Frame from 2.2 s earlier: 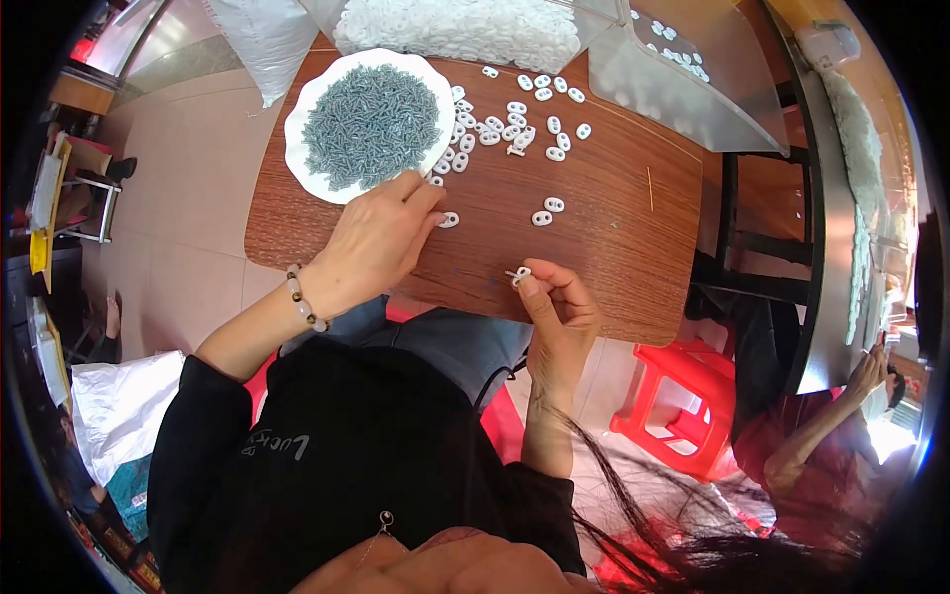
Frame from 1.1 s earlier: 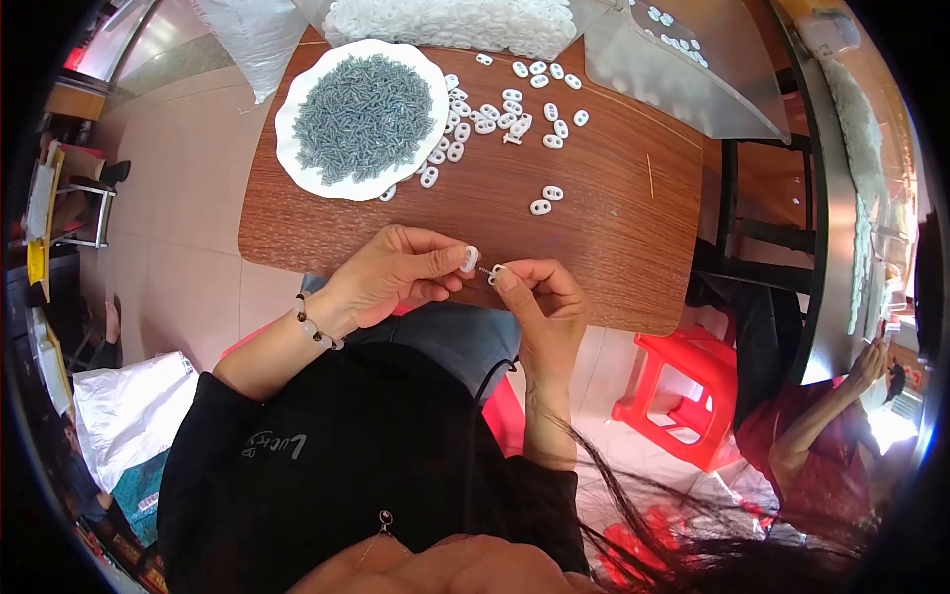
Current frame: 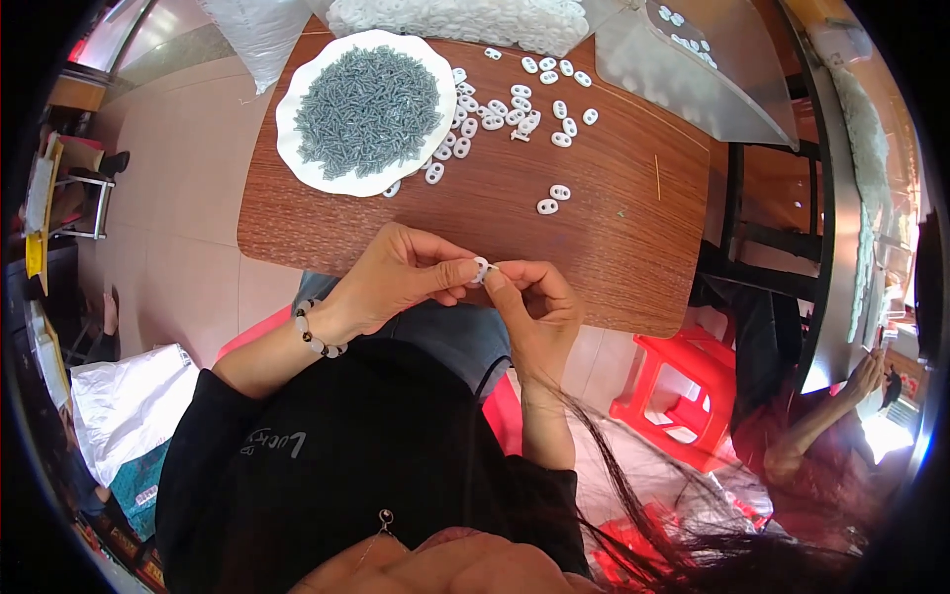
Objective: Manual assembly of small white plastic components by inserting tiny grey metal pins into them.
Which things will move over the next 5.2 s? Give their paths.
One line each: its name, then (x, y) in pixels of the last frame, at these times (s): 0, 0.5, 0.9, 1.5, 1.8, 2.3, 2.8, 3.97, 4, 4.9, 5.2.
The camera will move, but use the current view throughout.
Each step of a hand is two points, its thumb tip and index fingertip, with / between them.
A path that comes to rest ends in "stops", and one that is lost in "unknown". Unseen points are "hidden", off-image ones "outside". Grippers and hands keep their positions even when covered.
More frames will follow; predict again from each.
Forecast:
white oval two-hole plastic shell: (479, 270) (487, 298) (485, 321) (483, 324) (486, 314) (500, 285) (499, 291) hidden hidden hidden hidden
white plastic insert with grey pin: (488, 273) (495, 302) hidden hidden hidden hidden hidden hidden hidden hidden hidden
white oval two-hole plastic shell: (528, 123) (528, 123) (528, 123) (528, 123) (528, 123) (528, 123) (528, 123) (528, 123) (528, 123) (513, 149) (482, 212)
left hand: (474, 270)/(483, 268) (478, 295)/(485, 296) (481, 313)/(485, 321) (479, 323)/(482, 323) (480, 321)/(489, 320) (493, 269)/(495, 297) (495, 276)/(498, 302) (439, 223)/(445, 250) (441, 223)/(446, 250) (444, 222)/(461, 223) (475, 225)/(485, 201)
right hand: (493, 278)/(497, 272) (492, 306)/(495, 259) (483, 346)/(466, 285) (476, 344)/(470, 293) (472, 331)/(467, 298) (513, 321)/(488, 248) (527, 298)/(483, 258) (653, 86)/(654, 87) (627, 97)/(627, 96) (527, 153)/(528, 146) (491, 220)/(487, 205)

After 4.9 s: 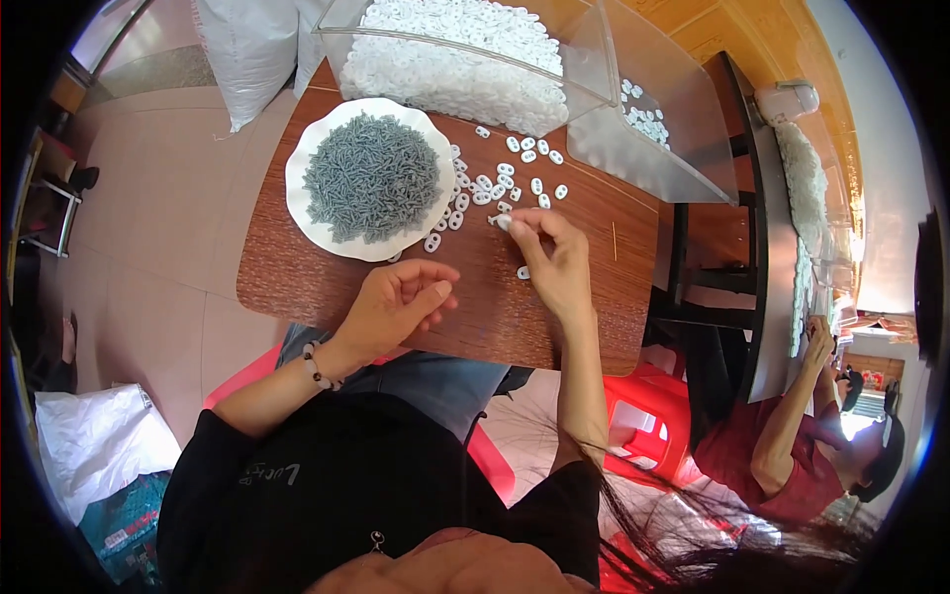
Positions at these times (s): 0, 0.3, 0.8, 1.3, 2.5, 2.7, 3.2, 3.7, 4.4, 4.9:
white oval two-hole plastic shell: (505, 223) (485, 280) (472, 293) (454, 290) (418, 310) hidden hidden hidden hidden hidden
tiny grey metal spring pin: hidden hidden hidden hidden (420, 180) (431, 205) (455, 300) (461, 283) (442, 278) (445, 261)
left hand: (446, 286)/(458, 287) (478, 291)/(484, 270) (460, 294)/(471, 284) (439, 290)/(454, 278) (425, 292)/(426, 298) (413, 263)/(421, 273) (440, 296)/(448, 312) (446, 284)/(445, 271) (422, 282)/(436, 269) (441, 274)/(439, 262)
right hand: (515, 227)/(515, 219) (490, 287)/(484, 273) (482, 303)/(477, 288) (458, 303)/(463, 286) (429, 186)/(431, 173) (440, 206)/(434, 185) (465, 312)/(479, 267) (477, 287)/(469, 277) (453, 286)/(446, 277) (455, 268)/(457, 260)

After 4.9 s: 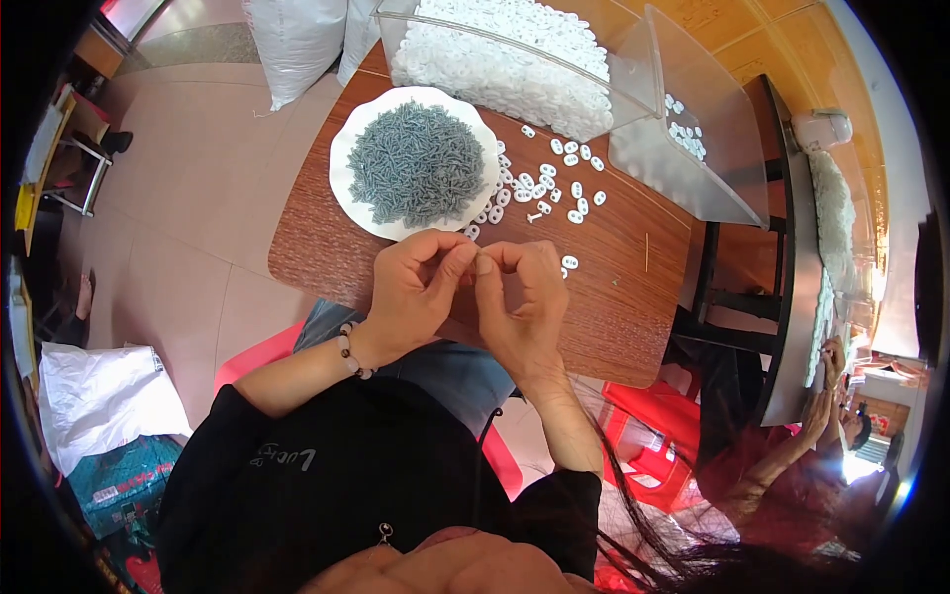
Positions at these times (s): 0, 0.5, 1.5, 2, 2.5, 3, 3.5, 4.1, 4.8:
tiny grey metal spring pin: (479, 251) (478, 253) (480, 261) (481, 268) (479, 265) (477, 267) (483, 284) (490, 303) hidden
left hand: (474, 264)/(473, 252) (470, 264)/(468, 256) (466, 272)/(472, 259) (469, 277)/(471, 267) (466, 276)/(469, 266) (474, 276)/(473, 284) (471, 286)/(451, 309) (487, 301)/(479, 325) (475, 286)/(474, 300)
right hand: (489, 259)/(491, 251) (488, 258)/(485, 259) (489, 271)/(486, 266) (489, 275)/(484, 270) (489, 274)/(485, 268) (488, 278)/(486, 275) (460, 188)/(467, 187) (493, 312)/(498, 305) (556, 215)/(559, 208)

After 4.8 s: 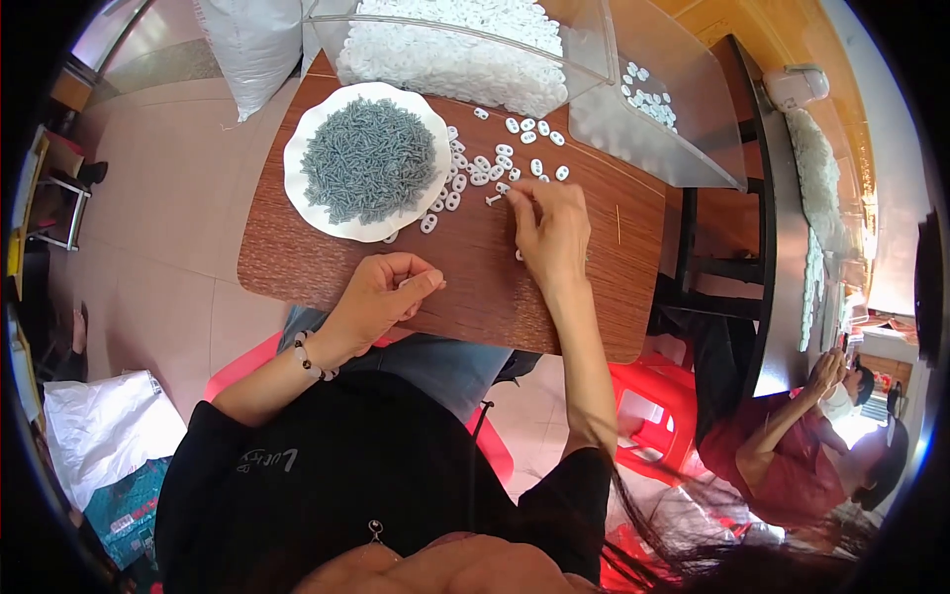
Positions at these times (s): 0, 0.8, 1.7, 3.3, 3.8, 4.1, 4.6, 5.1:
white oval two-hole plastic shell: (405, 284) hidden (407, 274) (436, 277) (436, 277) (436, 276) (437, 275) (443, 263)
white plastic insert with prong: (503, 189) (500, 190) hidden (486, 278) (483, 278) (480, 278) (477, 270) (493, 262)
right hand: (516, 196)/(519, 188) (510, 195)/(506, 180) (504, 190)/(507, 180) (490, 282)/(493, 271) (488, 284)/(493, 271) (486, 283)/(490, 271) (481, 276)/(484, 270) (498, 268)/(501, 254)

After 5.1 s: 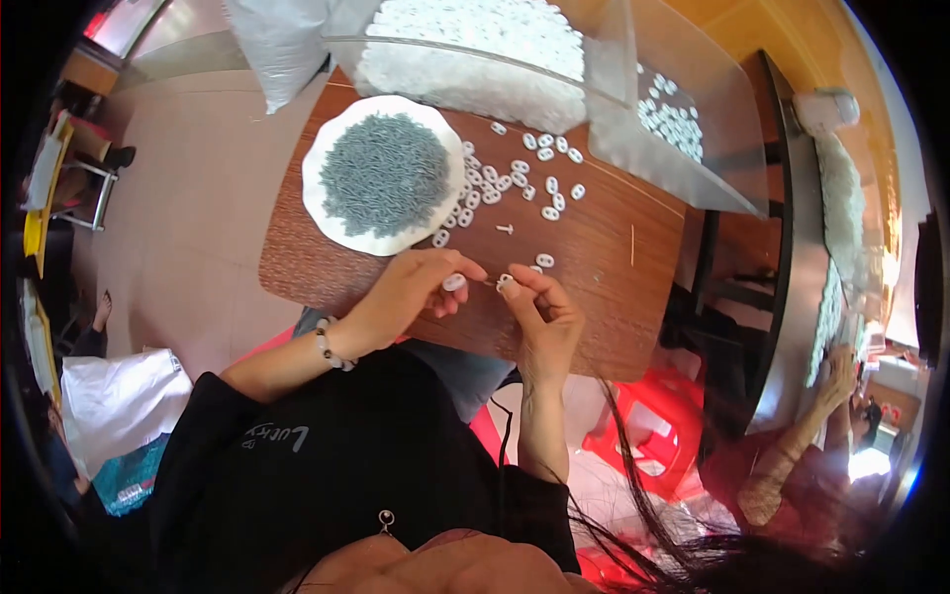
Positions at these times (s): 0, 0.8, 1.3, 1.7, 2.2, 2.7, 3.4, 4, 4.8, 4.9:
white oval two-hole plastic shell: (454, 282) hidden hidden (473, 291) (459, 288) (451, 279) (455, 282) (452, 286) stops
tiny grey metal spring pin: (488, 282) hidden hidden (500, 305) hidden hidden (494, 296) stops
white plastic insert with prong: (505, 282) (546, 294) (544, 293) (511, 307) hidden hidden (510, 299) (500, 298) stops
left hand: (466, 276)/(480, 283) (509, 323)/(508, 304) (512, 311)/(515, 303) (493, 301)/(487, 296) (484, 298)/(479, 312) (482, 290)/(472, 298) stops
right hand: (509, 287)/(513, 274) (550, 300)/(549, 291) (552, 300)/(550, 288) (517, 306)/(519, 291) (491, 311)/(494, 301) (490, 304)/(493, 292) (512, 302)/(515, 295) (506, 301)/(508, 295) stops

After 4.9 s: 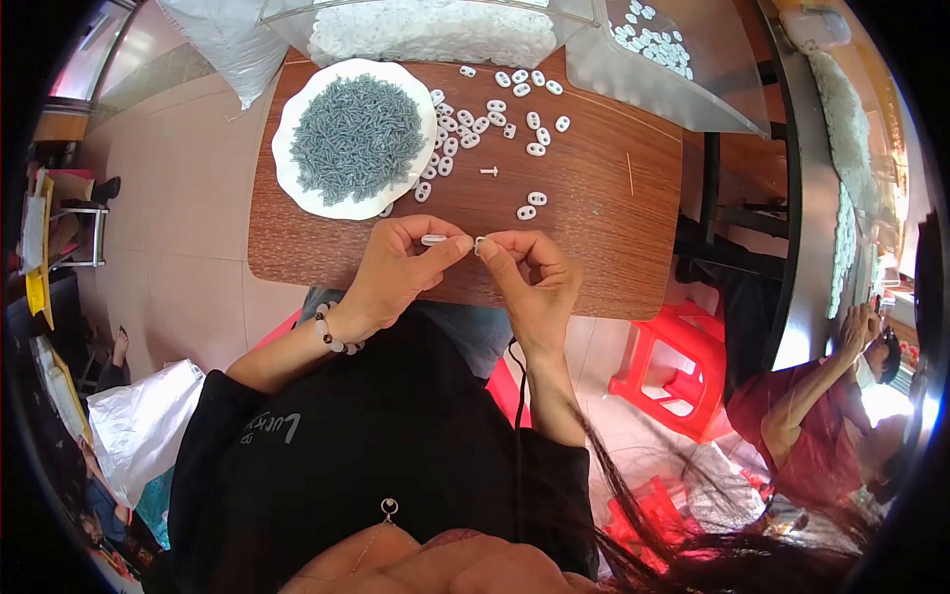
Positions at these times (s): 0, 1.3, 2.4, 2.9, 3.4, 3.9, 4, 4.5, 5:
white oval two-hole plastic shell: (433, 239) (448, 238) (451, 234) (452, 237) (452, 238) (450, 245) (458, 250) (469, 246) (460, 241)
tiny grey metal spring pin: (475, 244) (486, 235) (467, 249) (465, 248) (464, 249) (473, 246) (470, 242) (484, 225) (476, 247)
white plastic insert with prong: (481, 244) (498, 236) (477, 256) (474, 256) (473, 256) (483, 254) (480, 250) (491, 235) (487, 256)
left hand: (464, 242)/(465, 243) (439, 224)/(462, 222) (432, 225)/(454, 219) (433, 232)/(452, 223) (435, 236)/(452, 225) (440, 230)/(457, 225) (451, 237)/(467, 232) (459, 245)/(473, 242) (445, 232)/(465, 241)
right hand: (488, 247)/(491, 243) (504, 238)/(504, 235) (487, 257)/(487, 252) (484, 257)/(487, 257) (482, 259)/(484, 258) (495, 251)/(493, 249) (493, 248)/(489, 247) (509, 233)/(498, 234) (498, 255)/(498, 253)

